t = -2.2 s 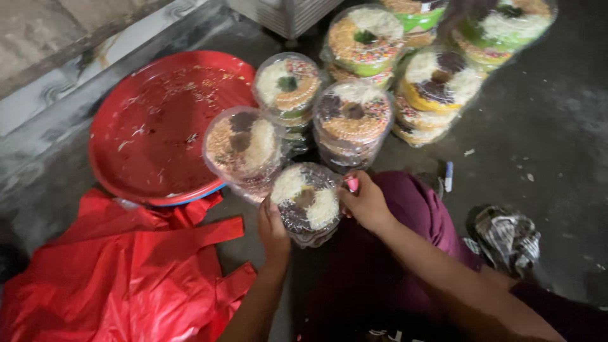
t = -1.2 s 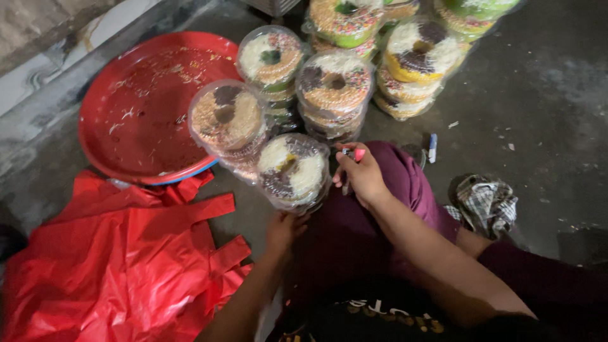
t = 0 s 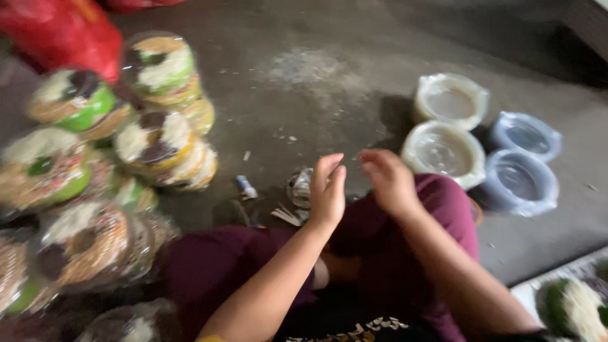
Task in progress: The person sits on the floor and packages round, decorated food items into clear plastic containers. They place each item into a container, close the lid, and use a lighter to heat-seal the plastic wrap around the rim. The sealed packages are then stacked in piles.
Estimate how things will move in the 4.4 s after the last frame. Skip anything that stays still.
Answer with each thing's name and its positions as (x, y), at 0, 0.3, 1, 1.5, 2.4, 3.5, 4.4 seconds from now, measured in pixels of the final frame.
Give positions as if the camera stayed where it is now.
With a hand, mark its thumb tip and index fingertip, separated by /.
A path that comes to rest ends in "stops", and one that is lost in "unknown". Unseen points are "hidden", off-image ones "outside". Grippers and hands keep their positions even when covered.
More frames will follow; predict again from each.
metal baking tray of ring cakes: (565, 304) (565, 304) outside outside outside (334, 105) (296, 138)
left hand: (342, 169)/(341, 157) (552, 254)/(543, 240) (454, 314)/(453, 312) (468, 299)/(452, 296) (477, 258)/(465, 269) (225, 157)/(230, 162) (217, 184)/(222, 192)
right hand: (369, 167)/(365, 157) outside outside outside outside (434, 101)/(419, 107) (365, 118)/(357, 131)

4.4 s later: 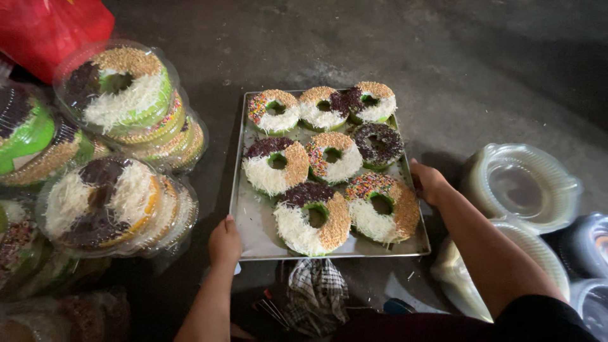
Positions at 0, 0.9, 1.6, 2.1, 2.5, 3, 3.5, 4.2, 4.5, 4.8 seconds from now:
metal baking tray of ring cakes: (326, 173) (323, 161) (315, 161) (316, 164) (311, 165) (304, 168) stops
ring cake with chocolate, nuts and cheese: (313, 218) (313, 218) (313, 218) (294, 210) (296, 209) (281, 219) (266, 208) (266, 181) (271, 180) (277, 178)
checkered cloth rag: (316, 290) (316, 290) (277, 288) (279, 295) stops
left hand: (229, 216)/(233, 223) (250, 203)/(234, 195) (286, 239)/(288, 240) (265, 219)/(267, 218) (260, 209)/(264, 209) (251, 208)/(277, 206) (238, 201)/(267, 189) (235, 191)/(258, 175) (236, 192)/(257, 175) (247, 191)/(264, 177)
right hand: (410, 159)/(399, 173) (328, 268)/(334, 251) (303, 287)/(303, 283) (280, 241)/(295, 193) (277, 236)/(285, 188) (264, 241)/(270, 189) (260, 224)/(269, 172) (313, 182)/(303, 174) (307, 181)/(307, 177) (303, 177)/(291, 172)

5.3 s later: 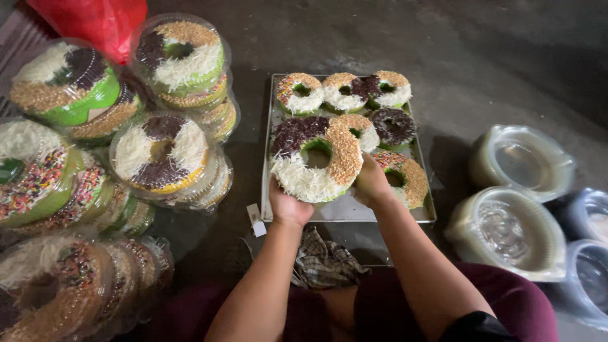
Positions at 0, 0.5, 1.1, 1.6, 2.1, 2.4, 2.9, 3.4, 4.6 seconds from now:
ring cake with chocolate, nuts and cheese: (316, 158) (380, 152) (527, 214) (509, 220) (507, 222) (514, 225) stops
checkered cloth rag: (325, 261) (325, 261) (325, 261) (325, 261) (325, 261) (325, 261) (325, 261) (325, 254) (387, 260)
left hand: (277, 167)/(297, 151) (327, 153)/(353, 141) (459, 195)/(466, 196) (447, 198)/(441, 212) (447, 204)/(444, 214) (452, 213)/(450, 201) (439, 206)/(450, 188) (308, 254)/(300, 237) (333, 257)/(332, 221)
right hand: (345, 159)/(339, 151) (442, 138)/(417, 143) (585, 201)/(558, 210) (542, 208)/(532, 216) (529, 207)/(548, 208) (537, 215)/(560, 207) (602, 222)/(603, 207) (323, 235)/(317, 229) (520, 150)/(520, 142)

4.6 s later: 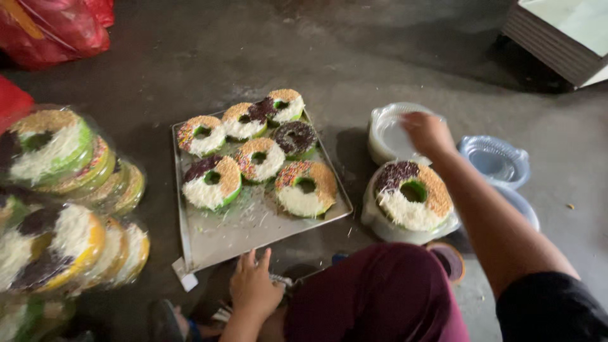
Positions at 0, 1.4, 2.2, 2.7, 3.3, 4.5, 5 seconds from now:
ring cake with chocolate, nuts and cheese: (413, 194) (413, 194) (413, 194) (396, 182) (381, 183) (326, 156) (146, 226)
clear plastic container base: (412, 200) (409, 201) (413, 198) (397, 189) (382, 190) (327, 165) (162, 227)
clear plastic container lid: (404, 131) (406, 121) (450, 112) (416, 96) (378, 170) (328, 151) (175, 205)
left hand: (277, 281)/(267, 246) (378, 228)/(361, 195) (365, 207)/(363, 202) (349, 192)/(352, 197) (333, 194)/(337, 197) (282, 191)/(283, 187) (134, 245)/(129, 216)
right hand: (404, 125)/(403, 118) (428, 141)/(419, 130) (448, 135)/(435, 124) (432, 114)/(413, 116) (417, 190)/(416, 162) (377, 172)/(371, 170) (235, 191)/(238, 194)

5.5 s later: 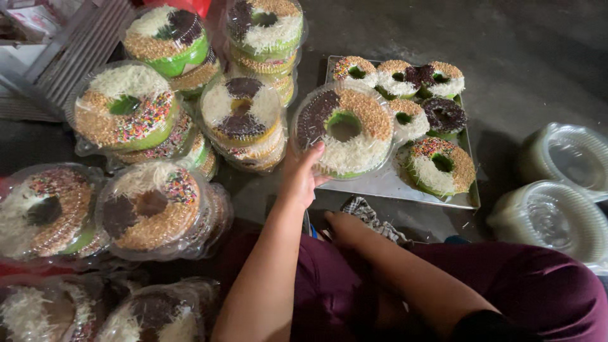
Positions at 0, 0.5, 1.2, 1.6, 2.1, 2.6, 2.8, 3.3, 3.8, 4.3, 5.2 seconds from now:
small pink and metal stapler: (350, 222) (373, 200) (379, 216) (465, 238) (469, 284) (476, 260) (458, 236) (443, 250) hidden hidden (394, 221)
metal baking tray of ring cakes: (397, 131) (397, 131) (397, 131) (397, 131) (397, 131) (397, 131) (397, 131) (397, 131) (397, 131) (397, 131) (423, 129)
ring cake with chocolate, nuts and cheese: (343, 128) (343, 127) (360, 141) (377, 194) (375, 234) (377, 267) (385, 291) (380, 297) (390, 209) (380, 182) (336, 131)
clear plastic container base: (343, 137) (343, 134) (360, 148) (375, 200) (372, 240) (375, 273) (384, 296) (381, 302) (390, 216) (380, 190) (336, 138)
clear plastic container lid: (343, 125) (343, 124) (360, 137) (377, 191) (374, 232) (377, 266) (385, 290) (380, 296) (389, 207) (380, 180) (335, 130)
left hand: (320, 146)/(302, 128) (327, 146)/(304, 122) (338, 157)/(322, 126) (335, 178)/(351, 153) (341, 207)/(358, 182) (349, 232)/(382, 212) (362, 250)/(394, 233) (365, 259)/(405, 243) (349, 187)/(366, 159) (349, 173)/(352, 149) (326, 140)/(303, 136)
right hand: (330, 235)/(328, 221) (374, 196)/(361, 181) (376, 191)/(364, 196) (456, 216)/(437, 233) (432, 261)/(441, 280) (446, 259)/(445, 264) (434, 251)/(439, 250) (432, 263)/(435, 261) (392, 221)/(389, 213) (376, 196)/(373, 190) (414, 197)/(415, 198)

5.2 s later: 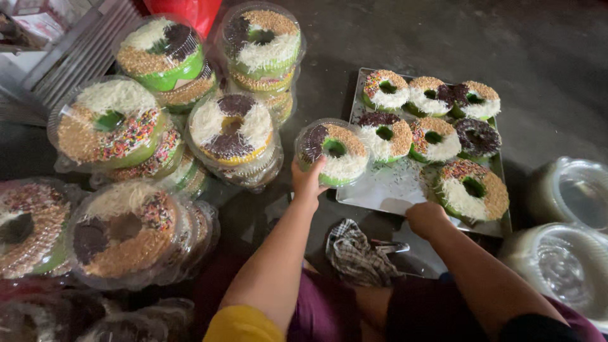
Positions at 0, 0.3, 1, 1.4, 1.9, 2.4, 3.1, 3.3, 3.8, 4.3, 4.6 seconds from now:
ring cake with chocolate, nuts and cheese: (333, 151) (319, 140) (311, 142) stops
ring cake with rainbow sprinkles, nuts and cheese: (473, 190) (473, 190) (473, 190) (473, 190) (500, 184) (490, 187) (487, 188) (487, 186) (478, 186) (470, 181) (533, 168)
clear plastic container base: (333, 158) (319, 146) (310, 147) stops
clear plastic container lid: (333, 149) (319, 138) (311, 140) stops
left hand: (323, 159)/(301, 153) (319, 149)/(295, 148) (314, 153)/(299, 159) (304, 161)/(283, 164) (377, 185)/(378, 179) (402, 192)/(409, 192) (422, 196)/(429, 198) (427, 189)/(431, 192) (418, 190)/(422, 193) (403, 172)/(412, 178) (429, 152)/(438, 159)
right hand: (414, 220)/(415, 221) (415, 224)/(415, 225) (413, 223)/(414, 224) (410, 222)/(413, 219) (422, 197)/(456, 161) (439, 202)/(466, 163) (440, 203)/(463, 163) (436, 199)/(465, 161) (482, 170)/(490, 190) (473, 162)/(464, 183) (533, 142)/(514, 164)

